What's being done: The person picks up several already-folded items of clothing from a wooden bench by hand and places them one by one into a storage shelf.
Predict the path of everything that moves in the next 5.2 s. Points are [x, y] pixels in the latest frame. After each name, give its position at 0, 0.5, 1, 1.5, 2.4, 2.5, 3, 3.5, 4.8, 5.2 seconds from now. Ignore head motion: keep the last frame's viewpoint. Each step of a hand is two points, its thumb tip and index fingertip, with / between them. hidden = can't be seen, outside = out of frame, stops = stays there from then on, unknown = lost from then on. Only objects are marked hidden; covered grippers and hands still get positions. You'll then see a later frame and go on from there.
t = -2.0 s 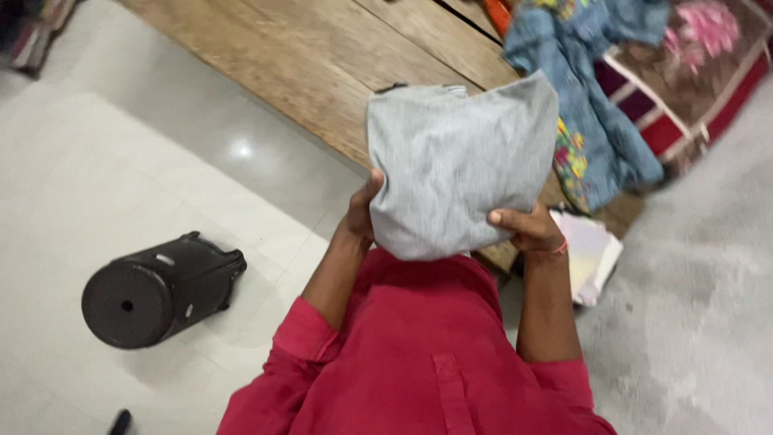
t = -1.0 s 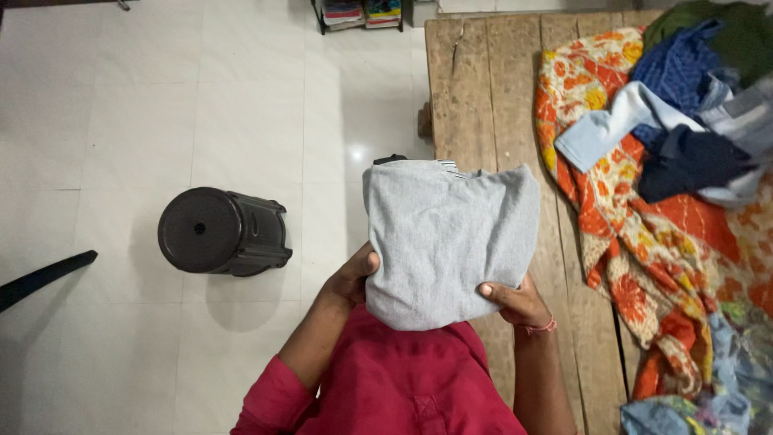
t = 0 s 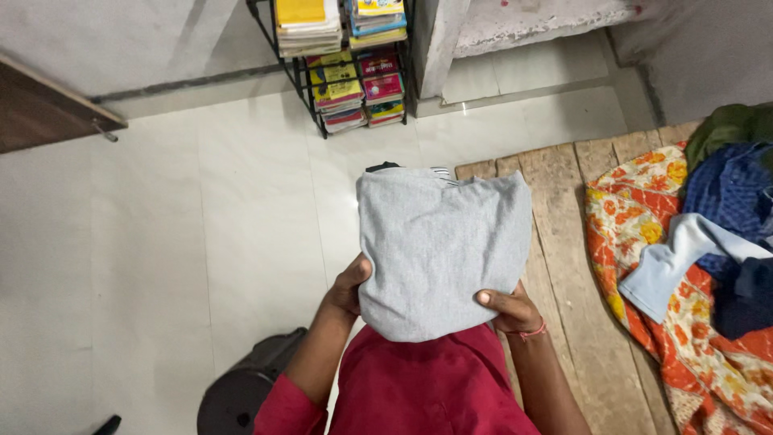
folded clothes stack with light grey garment on top: [442, 251] [474, 64] outside outside outside outside outside outside outside outside
left hand: [366, 264]/[402, 231] [409, 56]/[432, 69] outside outside outside outside outside outside outside outside
right hand: [484, 297]/[477, 245] [501, 117]/[499, 88] [545, 3]/outside outside outside outside outside outside outside outside

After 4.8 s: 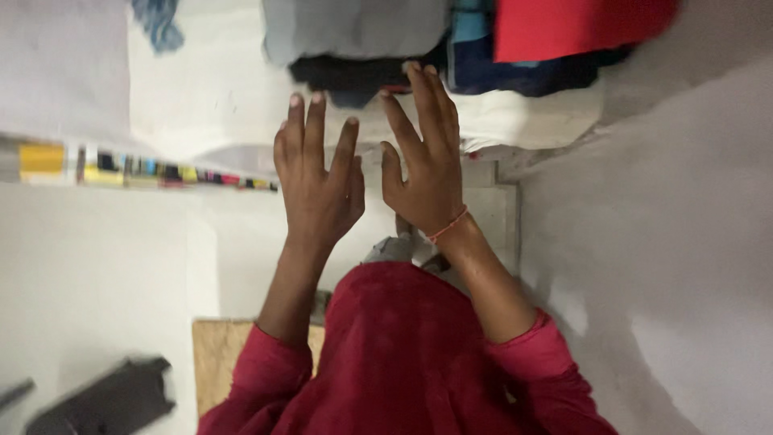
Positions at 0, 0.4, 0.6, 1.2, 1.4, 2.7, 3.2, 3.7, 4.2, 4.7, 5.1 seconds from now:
left hand: [349, 155]/[348, 116] [270, 207]/[235, 178] [219, 240]/[161, 216] [81, 292]/[0, 296] [20, 325]/outside outside outside outside outside outside outside
right hand: [390, 142]/[381, 91] [273, 205]/[232, 174] [207, 241]/[156, 216] [48, 307]/outside outside outside outside outside outside outside outside

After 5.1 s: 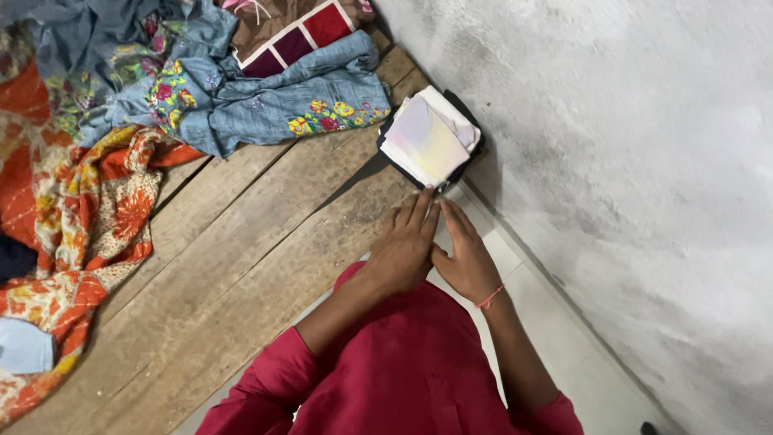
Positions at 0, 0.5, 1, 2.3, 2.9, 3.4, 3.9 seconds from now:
left hand: [427, 252]/[433, 202] [436, 174]/[428, 164] [430, 156]/[415, 167] [283, 422]/[320, 401] outside outside outside
right hand: [434, 248]/[444, 200] [433, 159]/[460, 139] [440, 141]/[476, 126] [286, 422]/[312, 391] outside outside outside

